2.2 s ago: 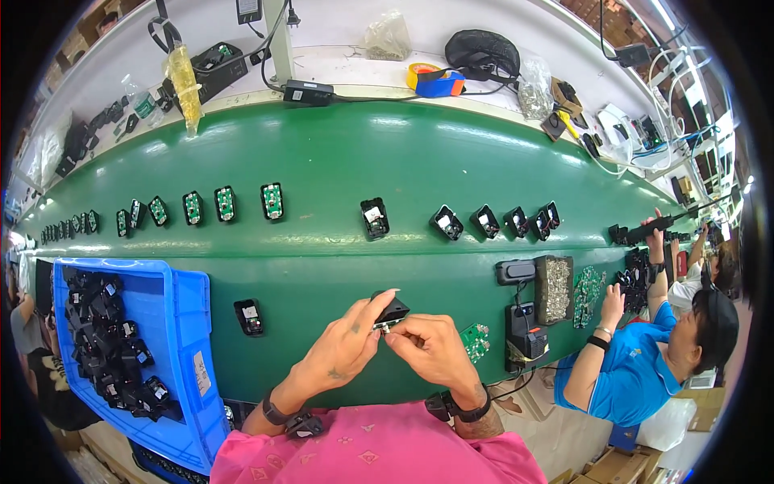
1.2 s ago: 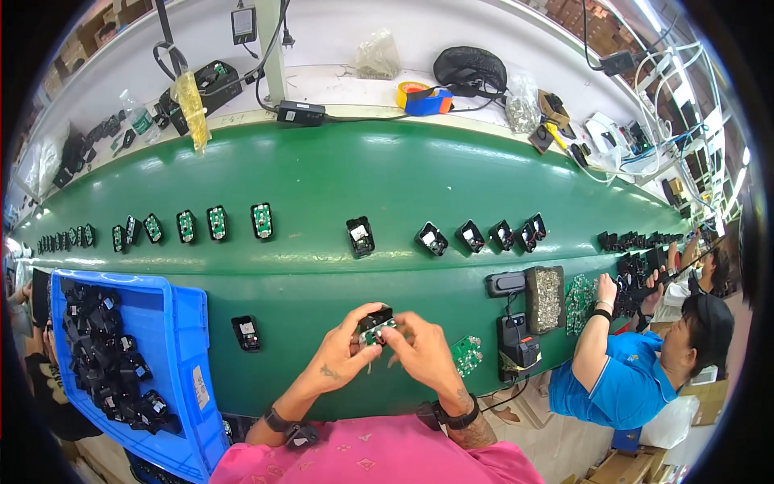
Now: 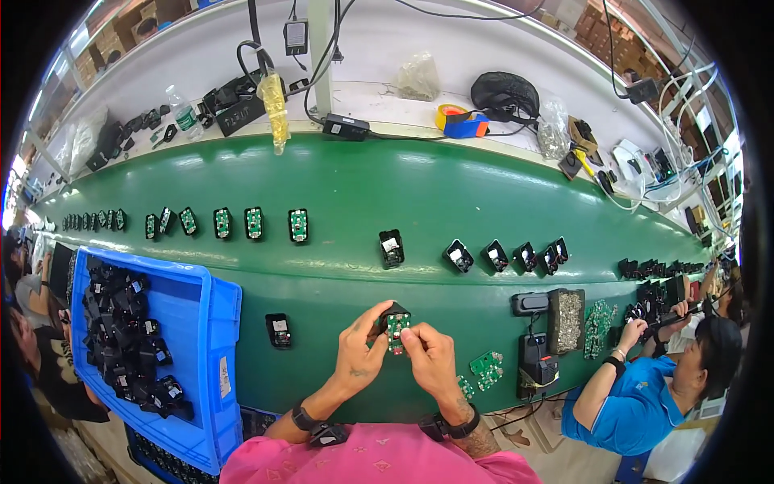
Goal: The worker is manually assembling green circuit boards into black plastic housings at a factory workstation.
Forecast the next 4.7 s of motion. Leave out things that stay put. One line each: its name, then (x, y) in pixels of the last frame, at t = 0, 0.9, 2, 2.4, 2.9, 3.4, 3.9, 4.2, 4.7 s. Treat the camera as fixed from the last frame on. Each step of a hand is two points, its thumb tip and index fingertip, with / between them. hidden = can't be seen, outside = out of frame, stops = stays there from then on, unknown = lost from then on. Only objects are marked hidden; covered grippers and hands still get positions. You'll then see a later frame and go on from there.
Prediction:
black plastic housing: (394, 322) (394, 317) (379, 299) (396, 321) (399, 322) (401, 320) (356, 231) (381, 229) (381, 229)
green circuit board: (397, 332) (392, 318) (388, 317) (390, 333) (399, 324) (401, 321) (356, 230) (381, 228) (381, 228)
black plastic housing: (391, 248) (391, 248) (391, 248) (391, 248) (391, 248) (391, 248) (391, 248) (391, 248) (421, 310)
green circuit board: (464, 387) (464, 387) (464, 387) (464, 387) (464, 387) (464, 387) (464, 387) (477, 386) (459, 350)
left hand: (383, 334)/(386, 301) (386, 320)/(385, 302) (379, 313)/(369, 285) (384, 331)/(390, 300) (390, 330)/(388, 306) (388, 323)/(388, 307) (326, 227)/(321, 215) (392, 283)/(360, 234) (420, 328)/(425, 296)
right hand: (404, 333)/(405, 342) (398, 328)/(400, 307) (400, 331)/(403, 319) (395, 336)/(398, 337) (402, 325)/(410, 336) (402, 322)/(402, 298) (482, 334)/(483, 329) (476, 397)/(490, 388) (471, 353)/(470, 346)

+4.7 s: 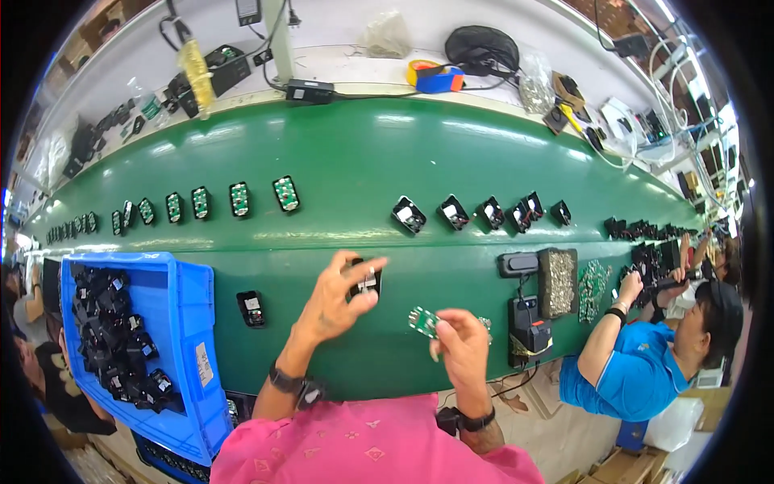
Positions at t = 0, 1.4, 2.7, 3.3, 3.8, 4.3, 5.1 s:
black plastic housing: (365, 280) (390, 301) (397, 297) (378, 288) (389, 293) (395, 290) (397, 296)
green circuit board: (426, 322) (393, 305) (391, 311) (381, 295) (396, 305) (393, 307) (397, 298)
left hand: (375, 299)/(380, 262) (390, 310)/(389, 279) (379, 319)/(386, 274) (379, 314)/(370, 271) (383, 312)/(391, 279) (382, 302)/(386, 274) (377, 301)/(378, 274)
right hand: (438, 325)/(438, 317) (407, 305)/(410, 296) (395, 321)/(399, 322) (395, 305)/(398, 301) (397, 308)/(401, 318) (394, 312)/(397, 324) (399, 300)/(406, 304)

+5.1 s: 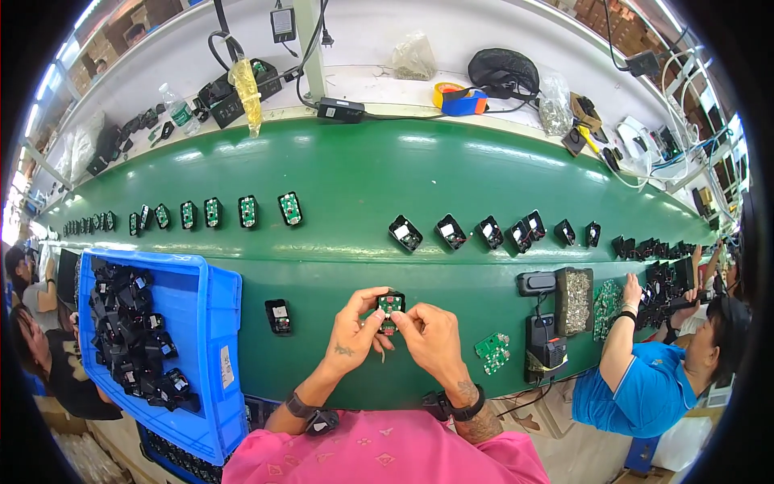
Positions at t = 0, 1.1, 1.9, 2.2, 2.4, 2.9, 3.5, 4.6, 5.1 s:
black plastic housing: (391, 310) (400, 313) (347, 241) (329, 210) stops
green circuit board: (391, 311) (400, 314) (347, 240) (330, 209) stops
black plastic housing: (405, 234) (405, 234) (405, 234) (405, 234) (405, 234) (419, 299) (438, 326) stops
green circuit board: (486, 347) (486, 347) (486, 347) (486, 347) (489, 349) (499, 329) (423, 326) (432, 324) (425, 320)
left hand: (379, 314)/(382, 290) (393, 319)/(396, 295) (343, 238)/(344, 221) (345, 222)/(323, 201) (412, 260)/(380, 214) (407, 306)/(414, 285) (428, 331)/(435, 324) (420, 332)/(427, 326) (431, 337)/(427, 302)
right hand: (400, 315)/(407, 319) (407, 310)/(405, 286) (423, 316)/(427, 297) (498, 360)/(517, 336) (480, 363)/(503, 334) (520, 325)/(508, 337) (455, 314)/(446, 334) (458, 314)/(448, 334) (448, 316)/(446, 332)

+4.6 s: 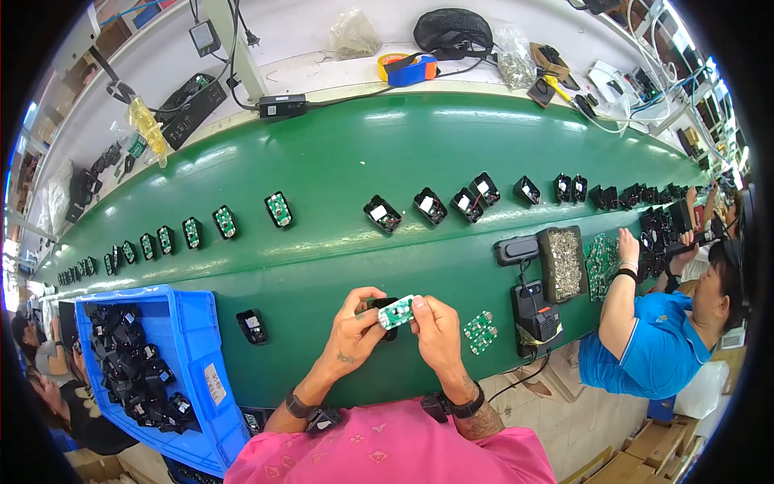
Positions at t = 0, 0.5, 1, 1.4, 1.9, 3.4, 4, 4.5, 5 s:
black plastic housing: (383, 317) (387, 318) (375, 304) (375, 310) (363, 303) (364, 316) (360, 309) (361, 298) (354, 301)
green circuit board: (397, 312) (388, 310) (383, 310) (375, 313) (374, 309) (373, 319) (365, 324) (365, 306) (358, 303)
left hand: (381, 324)/(387, 316) (391, 328)/(385, 291) (385, 325)/(380, 285) (378, 323)/(378, 292) (369, 320)/(361, 283) (374, 336)/(366, 291) (368, 317)/(365, 286) (356, 313)/(350, 277) (352, 305)/(348, 281)
right hand: (417, 300)/(411, 322) (408, 303)/(410, 320) (403, 303)/(406, 314) (386, 312)/(381, 306) (388, 317)/(389, 316) (387, 317)/(389, 319) (373, 323)/(381, 325) (375, 304)/(383, 315) (380, 300)/(388, 291)

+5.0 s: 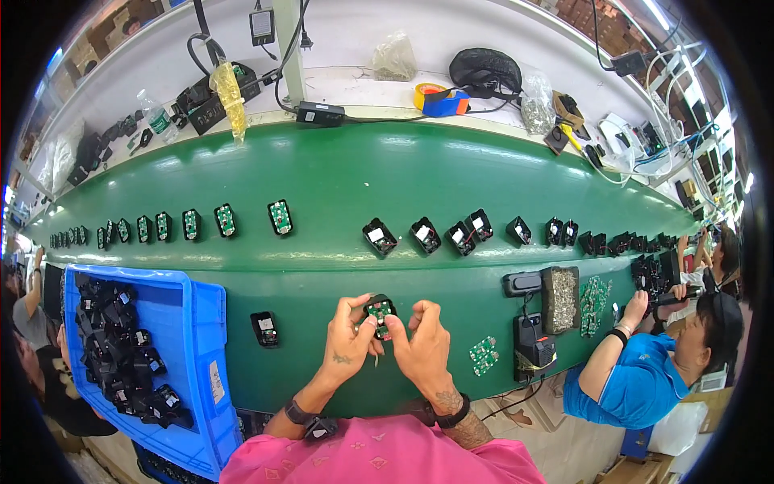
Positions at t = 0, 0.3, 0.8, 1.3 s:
black plastic housing: (380, 315) (385, 318) (381, 318) (340, 263)
green circuit board: (380, 317) (385, 319) (381, 314) (340, 262)
left hand: (372, 319)/(369, 296) (378, 320)/(382, 297) (377, 318)/(381, 297) (329, 260)/(331, 244)
right hand: (402, 316)/(409, 309) (394, 318)/(394, 291) (387, 316)/(383, 291) (359, 296)/(372, 267)

